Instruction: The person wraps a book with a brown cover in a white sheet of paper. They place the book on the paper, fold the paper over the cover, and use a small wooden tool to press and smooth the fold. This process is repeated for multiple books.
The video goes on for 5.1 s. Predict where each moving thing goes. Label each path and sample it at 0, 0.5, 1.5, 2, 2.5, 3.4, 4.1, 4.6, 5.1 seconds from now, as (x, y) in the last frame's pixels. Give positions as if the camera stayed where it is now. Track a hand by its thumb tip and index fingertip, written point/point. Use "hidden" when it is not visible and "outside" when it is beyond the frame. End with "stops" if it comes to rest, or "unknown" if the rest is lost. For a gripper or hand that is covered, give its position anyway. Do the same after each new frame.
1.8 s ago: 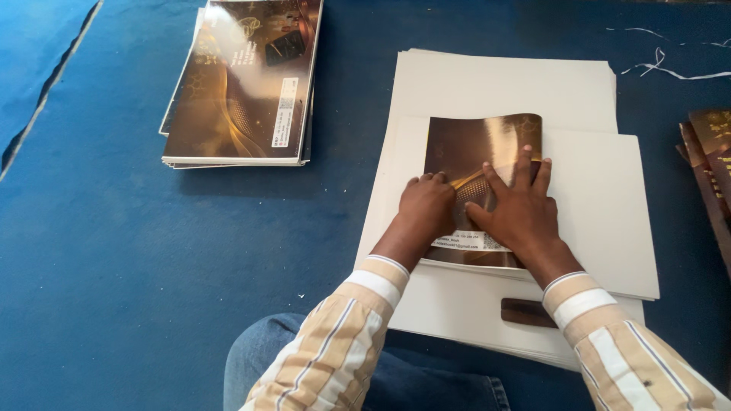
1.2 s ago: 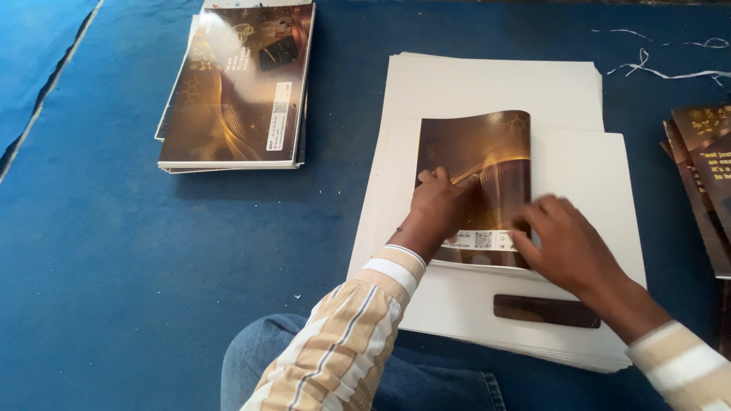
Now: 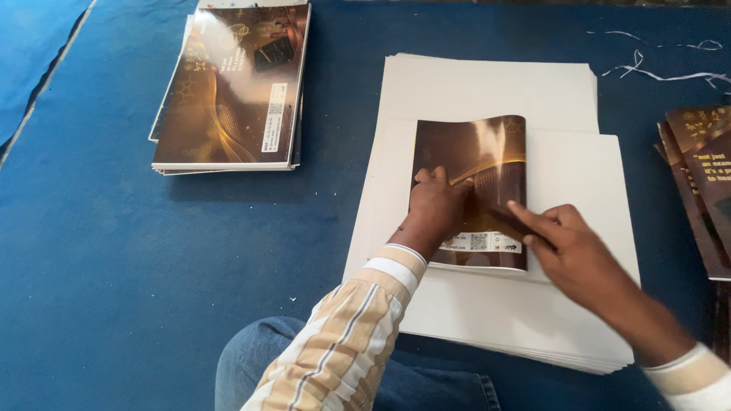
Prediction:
dark wooden folding tool: (528, 227) (522, 239) (528, 167) (531, 129) (534, 116) (538, 232) (552, 275) (547, 302) (554, 299)
brown-covered notebook with white pages: (469, 193) (473, 187) (472, 184) (472, 183) (472, 183) (482, 195) (485, 198) (481, 190) (500, 189)
left hand: (453, 218)/(471, 178) (443, 232)/(472, 180) (450, 213)/(472, 181) (444, 226)/(470, 184) (448, 209)/(469, 185) (445, 237)/(467, 192) (449, 239)/(461, 195) (454, 238)/(453, 200) (448, 224)/(456, 193)
right hand: (526, 242)/(512, 210) (519, 255)/(512, 227) (525, 185)/(523, 157) (528, 149)/(532, 123) (528, 134)/(541, 111) (530, 239)/(514, 219) (537, 277)/(524, 253) (531, 287)/(533, 280) (525, 241)/(550, 222)

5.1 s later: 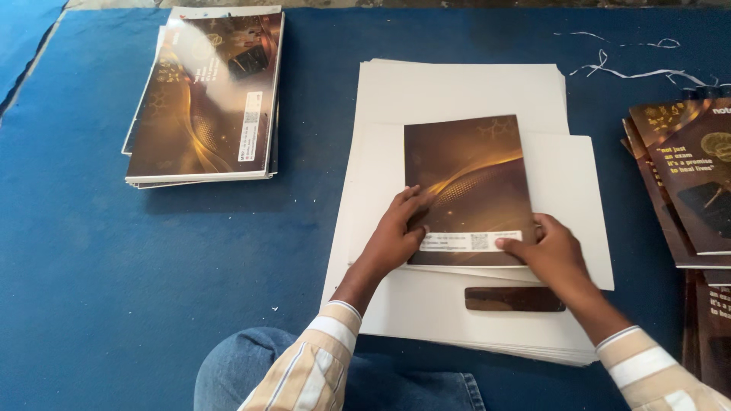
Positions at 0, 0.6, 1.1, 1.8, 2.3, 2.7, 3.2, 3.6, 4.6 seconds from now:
brown-covered notebook with white pages: (467, 191) (684, 91) (690, 117) (697, 155) stops
brown-covered notebook with white pages: (562, 192) (562, 192) (562, 192) (479, 200) (489, 197) (491, 195) (492, 193) (501, 191) (512, 188)
left hand: (423, 227)/(430, 196) (408, 218)/(368, 180) (414, 220)/(374, 186) (413, 218)/(371, 187) (414, 219)/(376, 187) (485, 250)/(473, 261) (475, 237)/(493, 266) (386, 224)/(388, 226) (384, 204)/(375, 195)
right hand: (498, 241)/(521, 221) (697, 173)/(708, 151) unknown

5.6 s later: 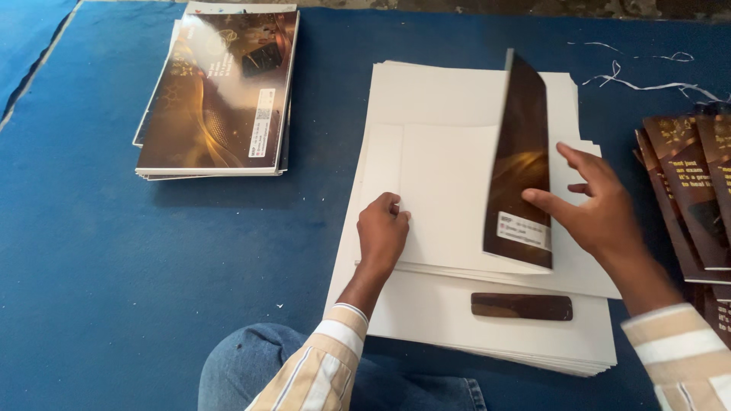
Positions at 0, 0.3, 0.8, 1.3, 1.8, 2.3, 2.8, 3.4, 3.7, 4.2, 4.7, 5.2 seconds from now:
dark wooden folding tool: (522, 306) (522, 306) (522, 306) (522, 306) (522, 306) (522, 306) (522, 306) (522, 306) (522, 306) (498, 310) (501, 253) (505, 253)
brown-covered notebook with white pages: (503, 188) (483, 184) (468, 193) (461, 196) (459, 196) (456, 197) (458, 198) stops
left hand: (405, 214)/(397, 201) (405, 215)/(399, 202) (400, 216)/(400, 210) (406, 221)/(393, 207) (393, 217)/(385, 200) (388, 217)/(384, 195) (401, 217)/(413, 202) (432, 237)/(439, 202) (439, 228)/(461, 205) (438, 242)/(461, 203) (443, 264)/(462, 198) (442, 264)/(462, 199)
right hand: (527, 197)/(552, 150) (484, 202)/(519, 148) (451, 216)/(491, 161) (438, 220)/(477, 165) (433, 222)/(471, 167) (430, 224)/(468, 168) (429, 222)/(468, 170) (442, 223)/(476, 171) (488, 248)/(501, 224) (516, 327)/(509, 298) (514, 275)/(496, 244) (511, 266)/(501, 238)

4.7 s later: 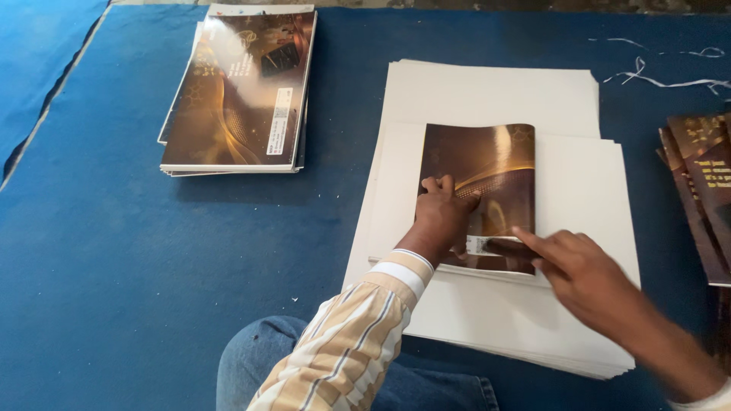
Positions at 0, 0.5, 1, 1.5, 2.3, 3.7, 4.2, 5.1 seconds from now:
dark wooden folding tool: (516, 248) (522, 248) (537, 190) (547, 135) (533, 185) (550, 313) (557, 315) (557, 315)
brown-covered notebook with white pages: (477, 198) (477, 196) (478, 195) (478, 198) (475, 197) (484, 199) (505, 216) (657, 123)
left hand: (458, 260)/(477, 194) (457, 259)/(477, 195) (458, 259)/(477, 191) (457, 258)/(477, 190) (459, 256)/(465, 185) (468, 260)/(477, 194) (493, 278)/(491, 214) (436, 240)/(407, 205)
right hand: (530, 270)/(512, 240) (527, 262)/(517, 234) (540, 204)/(534, 176) (544, 153)/(549, 130) (532, 197)/(523, 171) (549, 306)/(555, 297) (541, 260)/(574, 264) outside

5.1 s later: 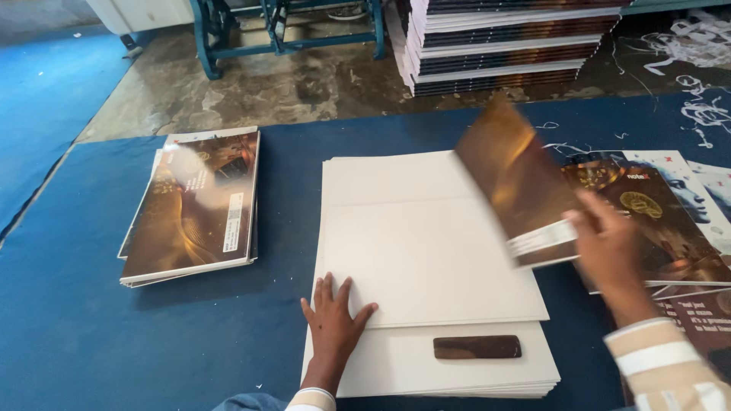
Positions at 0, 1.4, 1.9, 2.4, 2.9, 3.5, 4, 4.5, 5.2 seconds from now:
brown-covered notebook with white pages: (523, 185) (590, 225) stops
brown-covered notebook with white pages: (428, 260) (432, 261) (439, 258) (444, 263) (413, 263) (412, 257) (401, 262) (396, 264) (389, 267)
left hand: (374, 306)/(347, 278) (371, 306)/(345, 278) (345, 273)/(334, 271) (348, 277)/(338, 278) (351, 277)/(336, 267) (351, 277)/(338, 262) (349, 284)/(340, 272) stops
right hand: (568, 217)/(576, 192) (526, 270)/(538, 257) (537, 265)/(543, 251) (533, 260)/(545, 252) (490, 247)/(478, 229) (413, 279)/(431, 218) (387, 285)/(408, 226) (379, 288)/(401, 227) (369, 292)/(392, 232)

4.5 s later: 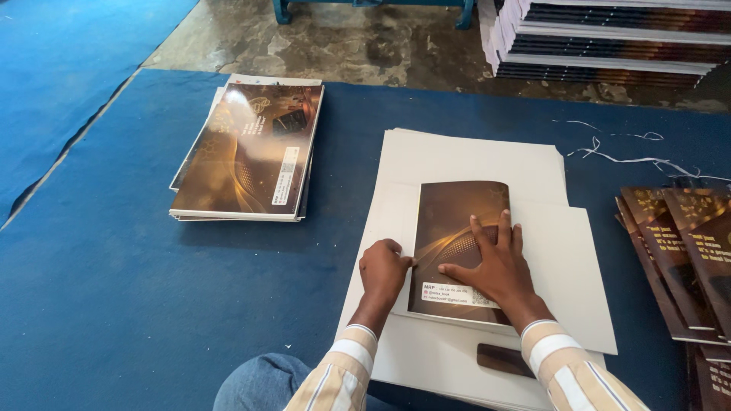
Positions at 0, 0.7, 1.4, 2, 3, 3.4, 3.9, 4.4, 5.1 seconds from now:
dark wooden folding tool: (505, 360) (505, 360) (505, 360) (505, 360) (497, 361) (505, 361) (487, 312) (490, 299) (494, 252)
left hand: (413, 261)/(397, 252) (408, 263)/(399, 252) (402, 260)/(401, 246) (436, 299)/(427, 267) (430, 302)/(454, 247) stops
right hand: (439, 274)/(473, 215) (427, 276)/(462, 219) (426, 279)/(461, 223) (432, 279)/(462, 227) (513, 388)/(510, 359) (515, 379)/(511, 365) (497, 323)/(483, 295) (503, 313)/(492, 286) (506, 262)/(497, 239)

